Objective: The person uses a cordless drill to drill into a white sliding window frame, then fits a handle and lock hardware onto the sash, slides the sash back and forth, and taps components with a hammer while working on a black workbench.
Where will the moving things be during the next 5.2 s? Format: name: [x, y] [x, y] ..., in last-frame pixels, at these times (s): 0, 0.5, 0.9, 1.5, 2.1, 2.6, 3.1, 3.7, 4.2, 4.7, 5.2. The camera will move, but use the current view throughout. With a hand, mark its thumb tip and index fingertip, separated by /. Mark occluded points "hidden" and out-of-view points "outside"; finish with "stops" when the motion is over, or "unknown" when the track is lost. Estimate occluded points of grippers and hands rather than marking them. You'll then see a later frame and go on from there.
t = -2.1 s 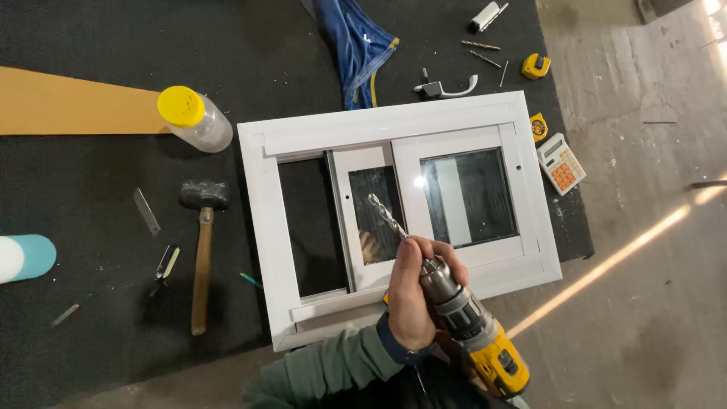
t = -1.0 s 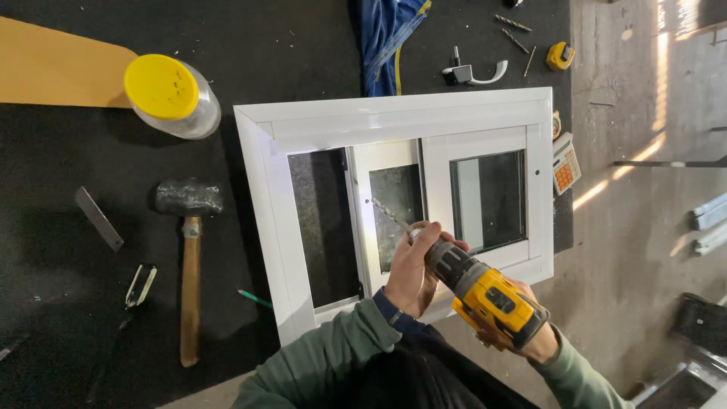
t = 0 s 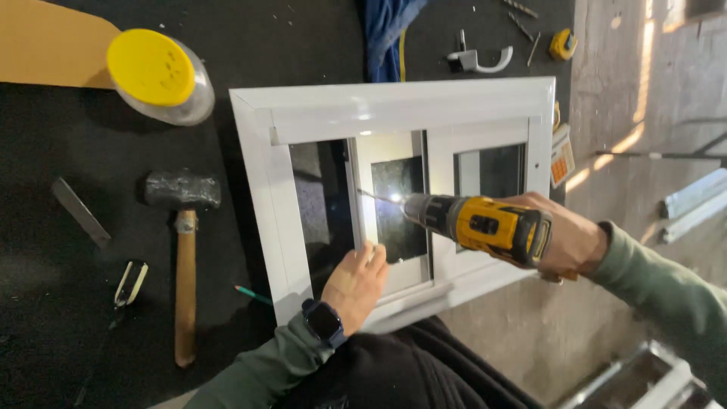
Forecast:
yellow and black cordless drill: [483, 225] [462, 236] [441, 235] [427, 217] [551, 211] [602, 288] [358, 342] outside outside outside outside
white sliding sash with glass pane: [491, 182] [491, 182] [491, 182] [491, 182] [491, 182] [491, 182] [491, 182] [498, 212] [483, 190] [469, 201] [444, 189]
white sliding sash with glass pane: [401, 207] [401, 207] [401, 207] [401, 207] [401, 207] [401, 207] [401, 207] [401, 207] [401, 207] [401, 207] [382, 211]
left hand: [370, 277]/[372, 259] [363, 283]/[365, 273] [362, 282]/[365, 272] [357, 281]/[363, 271] [357, 278]/[368, 267] [407, 286]/[385, 242] outside/[346, 372] outside outside outside [356, 211]/[339, 193]
right hand: [491, 256]/[482, 236] [473, 263]/[433, 220] [470, 260]/[429, 211] [461, 253]/[431, 218] [559, 268]/[545, 237] [582, 320]/[583, 297] [404, 394]/[394, 359] [404, 238]/[430, 201] [417, 212]/[444, 180] [413, 219]/[435, 184] [498, 186]/[514, 168]

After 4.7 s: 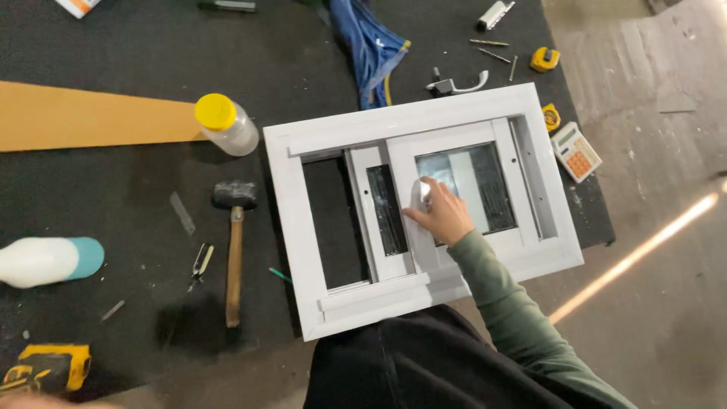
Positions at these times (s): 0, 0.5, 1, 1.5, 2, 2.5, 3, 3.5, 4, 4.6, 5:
white sliding sash with glass pane: [466, 193] [454, 192] [408, 211] [380, 216] [374, 209] stops
white sliding sash with glass pane: [389, 209] [384, 207] [475, 192] stops
left hand: [108, 362]/[108, 354] [366, 211]/[354, 200] [372, 211]/[350, 192] [342, 232]/[343, 216] [428, 273]/[410, 253] [383, 279]/[366, 269] [351, 268]/[342, 260] [347, 262]/[342, 255] [196, 289]/[175, 282] [296, 260]/[289, 251] [324, 314]/[317, 305]
right hand: [409, 208]/[427, 179] [498, 180]/[513, 162] [483, 191]/[491, 175] [517, 192]/[522, 174] [517, 195]/[537, 166] [516, 199]/[532, 169] [517, 200]/[529, 169] [517, 203]/[532, 171] [513, 200]/[527, 183] [576, 168]/[578, 160] [454, 90]/[453, 77]

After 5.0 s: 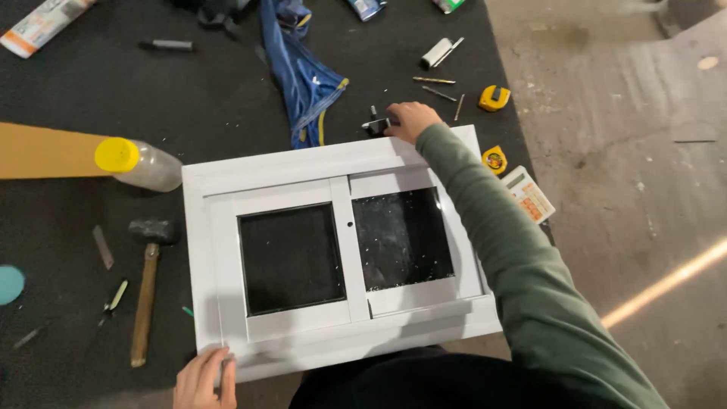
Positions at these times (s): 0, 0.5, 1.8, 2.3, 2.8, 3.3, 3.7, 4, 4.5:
white window handle with black base: [384, 125] [388, 122] [367, 248] [369, 235] [359, 232] [358, 237] [361, 232] [359, 230] [353, 234]
left hand: [229, 364]/[223, 353] [273, 320]/[270, 309] [349, 238]/[358, 211] [372, 234]/[359, 209] [370, 223]/[358, 214] [363, 231]/[347, 218] [366, 228]/[348, 217] [363, 228]/[345, 216] [359, 233]/[338, 220]
right hand: [390, 131]/[391, 116] [390, 150]/[385, 131] [368, 241]/[375, 234] [423, 261]/[421, 238] [472, 265]/[468, 244] [480, 257]/[478, 241] [490, 253]/[483, 235] stops

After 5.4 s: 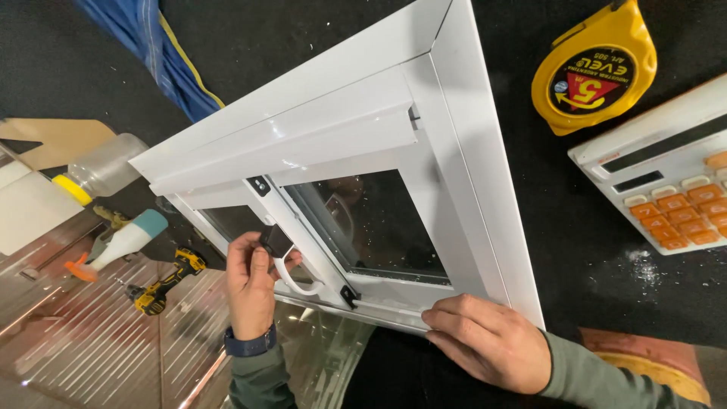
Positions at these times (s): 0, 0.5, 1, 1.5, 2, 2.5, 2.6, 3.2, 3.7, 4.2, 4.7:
white window handle with black base: [282, 253] [283, 253] [283, 252] [268, 279] [263, 305] [286, 291] [292, 289] [440, 226] [433, 260] [385, 283] [407, 275]
left hand: [259, 250]/[262, 237] [263, 250]/[266, 230] [263, 251]/[267, 230] [240, 276]/[245, 258] [254, 313]/[249, 296] [272, 302]/[258, 278] [275, 303]/[262, 275] [316, 289]/[315, 263] [310, 318]/[300, 290] [318, 311]/[294, 279] [309, 325]/[300, 287]
right hand: [436, 341]/[430, 317] [438, 339]/[431, 317] [438, 338]/[434, 318] [437, 330]/[432, 317] [405, 319]/[398, 300] [311, 327]/[307, 311] [314, 319]/[312, 304] [432, 243]/[433, 249] [438, 274]/[443, 279] [401, 304]/[393, 290] [411, 294]/[411, 291]

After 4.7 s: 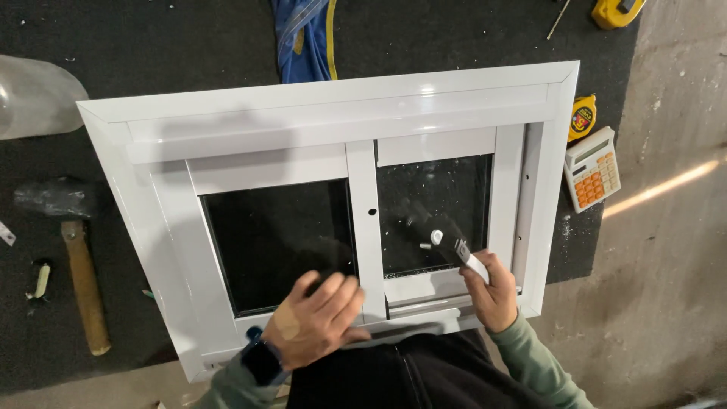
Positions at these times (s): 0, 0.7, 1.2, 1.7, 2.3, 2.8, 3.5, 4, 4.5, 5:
white window handle with black base: [459, 252] [441, 236] [403, 244] [389, 229] [383, 218] [381, 215] [573, 235] [569, 216] [554, 215] [570, 224]
white sliding sash with glass pane: [284, 247] [284, 247] [284, 247] [284, 247] [284, 247] [284, 247] [289, 253] [420, 231] [425, 205] [394, 205]
left hand: [367, 333]/[351, 287] [370, 302]/[388, 251] [365, 281]/[365, 249] [359, 179]/[384, 162] [365, 183]/[396, 166] [368, 185]/[394, 167] [367, 262]/[357, 233] [506, 287]/[486, 248] [382, 251]/[338, 229] [351, 256]/[313, 233]
right hand: [465, 268]/[464, 265] [443, 271]/[436, 267] [413, 272]/[403, 272] [382, 249]/[400, 228] [372, 227]/[390, 225] [368, 221]/[389, 224] [581, 231]/[571, 213] [593, 204]/[566, 182] [576, 205]/[552, 184] [584, 216]/[563, 202]

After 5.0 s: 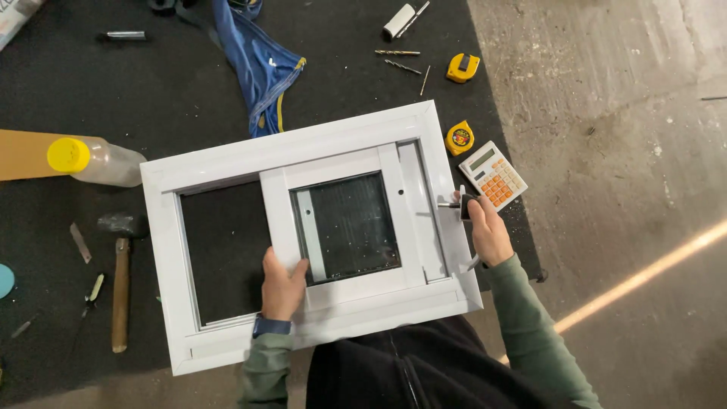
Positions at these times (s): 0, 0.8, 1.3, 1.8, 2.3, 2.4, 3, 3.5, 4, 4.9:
white window handle with black base: [469, 214] [381, 202] [375, 202] [387, 197] [382, 195] [382, 192] [376, 195] [361, 201] [332, 208] [328, 211]
white sliding sash with glass pane: [345, 227] [326, 243] [306, 218] [306, 218] [306, 218] [306, 218] [306, 218] [307, 205] [289, 210] [306, 187]
left hand: [304, 262]/[276, 246] [268, 245]/[264, 231] [267, 231]/[239, 206] [396, 202]/[377, 185] [384, 193]/[372, 182] [384, 192]/[373, 179] [380, 195]/[367, 181] [370, 204]/[352, 182] [338, 215]/[322, 203] [341, 214]/[313, 193]
right hand: [472, 203]/[461, 198] [369, 203]/[389, 201] [363, 200]/[383, 200] [460, 195]/[456, 180] [491, 224]/[488, 214] [492, 224]/[490, 213] [498, 218]/[496, 206] [488, 226]/[486, 216] [478, 225]/[479, 215] [481, 227]/[485, 216]

